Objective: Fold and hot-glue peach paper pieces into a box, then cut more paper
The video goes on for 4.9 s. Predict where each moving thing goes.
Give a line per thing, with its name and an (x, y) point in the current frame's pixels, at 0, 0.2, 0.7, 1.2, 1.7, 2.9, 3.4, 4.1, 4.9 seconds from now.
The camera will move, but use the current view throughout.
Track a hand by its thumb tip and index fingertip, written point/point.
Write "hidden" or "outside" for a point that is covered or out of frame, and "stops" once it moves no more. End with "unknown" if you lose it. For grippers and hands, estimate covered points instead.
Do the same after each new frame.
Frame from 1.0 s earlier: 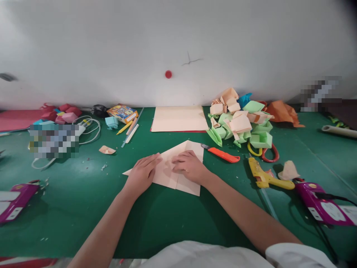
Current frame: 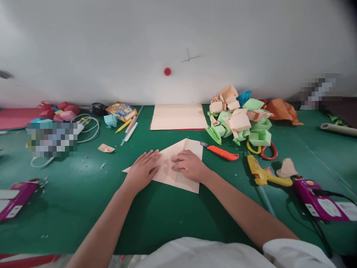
left hand: (159, 166)/(161, 155) (158, 166)/(162, 155) (157, 166)/(161, 155) (158, 166)/(161, 155) (157, 167)/(162, 155) (113, 163)/(115, 152) (126, 170)/(129, 164) (125, 168)/(128, 166) (125, 167)/(129, 167)
right hand: (177, 166)/(172, 172) (176, 166)/(172, 172) (179, 165)/(171, 170) (178, 165)/(172, 171) (180, 165)/(172, 170) (179, 166)/(172, 171) (176, 165)/(170, 170) (176, 167)/(167, 164) (163, 162)/(149, 159)

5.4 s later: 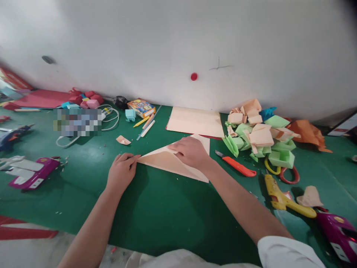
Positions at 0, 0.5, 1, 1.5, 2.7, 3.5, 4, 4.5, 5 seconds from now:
folded peach paper sheet: (181, 159) (183, 165) (181, 170) (185, 184) (193, 194) stops
left hand: (137, 160)/(141, 159) (140, 165)/(142, 166) (136, 171)/(138, 175) (139, 165)/(142, 167) (158, 185)/(161, 168) (158, 185)/(158, 169) (158, 186)/(157, 167) (161, 186)/(153, 164) (164, 186)/(154, 164)

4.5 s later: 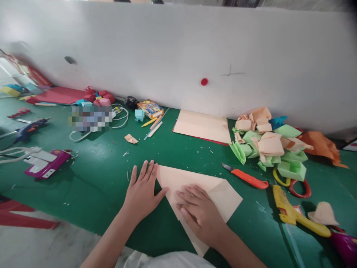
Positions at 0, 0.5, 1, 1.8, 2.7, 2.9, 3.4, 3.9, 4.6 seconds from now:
folded peach paper sheet: (197, 199) (197, 198) (197, 198) (197, 200) (195, 199) (195, 199) (196, 199) (198, 204) (208, 186)
orange utility knife: (246, 177) (246, 177) (246, 177) (246, 177) (246, 177) (246, 177) (245, 173) (250, 166) (227, 160)
left hand: (165, 186)/(159, 164) (168, 186)/(159, 163) (167, 186)/(159, 163) (162, 187)/(157, 164) (166, 184)/(156, 162) (166, 185)/(156, 162) (164, 184)/(153, 170) (202, 183)/(216, 184) (198, 166)/(198, 155)
right hand: (184, 207)/(175, 207) (187, 205)/(177, 204) (188, 205)/(177, 204) (158, 180)/(158, 163) (221, 182)/(213, 175) (228, 180)/(220, 175) (249, 176)/(244, 162) (245, 170)/(242, 157) (228, 162)/(222, 157)

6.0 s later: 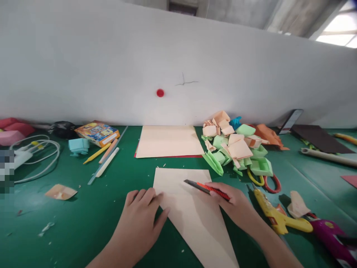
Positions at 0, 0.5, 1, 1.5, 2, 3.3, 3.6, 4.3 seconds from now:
folded peach paper sheet: (195, 210) (197, 214) (200, 215) (199, 215) hidden (199, 217) stops
orange utility knife: (209, 190) (182, 188) (177, 194) (176, 196) (176, 196) (177, 195) (178, 196) (180, 196)
left hand: (165, 205)/(164, 197) (162, 203)/(161, 179) stops
right hand: (211, 190)/(204, 186) (185, 189)/(179, 185) (183, 194)/(177, 194) (182, 195)/(176, 195) (181, 195)/(176, 195) (184, 195)/(178, 195) (185, 195)/(179, 196) (187, 196)/(181, 197)

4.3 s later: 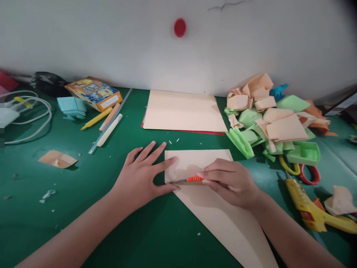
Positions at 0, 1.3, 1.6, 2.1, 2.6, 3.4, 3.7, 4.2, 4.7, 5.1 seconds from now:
folded peach paper sheet: (218, 203) (223, 204) stops
orange utility knife: (199, 179) (201, 182) (202, 180) (203, 180) (204, 181) (205, 180) (208, 179) (210, 179) stops
left hand: (175, 186)/(175, 159) (193, 186)/(187, 153) stops
right hand: (206, 179)/(199, 179) (209, 181)/(203, 184) (210, 180)/(203, 183) (211, 180)/(205, 182) (211, 181)/(205, 182) (213, 180)/(205, 179) (214, 179)/(205, 177) (215, 179)/(208, 177) (217, 178)/(210, 177) (218, 178)/(211, 177)

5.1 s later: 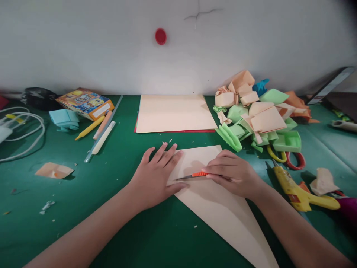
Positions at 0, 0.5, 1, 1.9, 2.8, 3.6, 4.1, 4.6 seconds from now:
orange utility knife: (204, 174) (205, 174) (206, 173) (210, 172) (212, 171) (212, 172) (212, 172) (215, 171)
right hand: (209, 173)/(202, 173) (209, 173)/(203, 172) (210, 172)/(205, 172) (214, 172)/(209, 170) (214, 171)/(209, 169) (215, 172)/(211, 171) (217, 172)/(211, 172) (218, 170)/(214, 170)

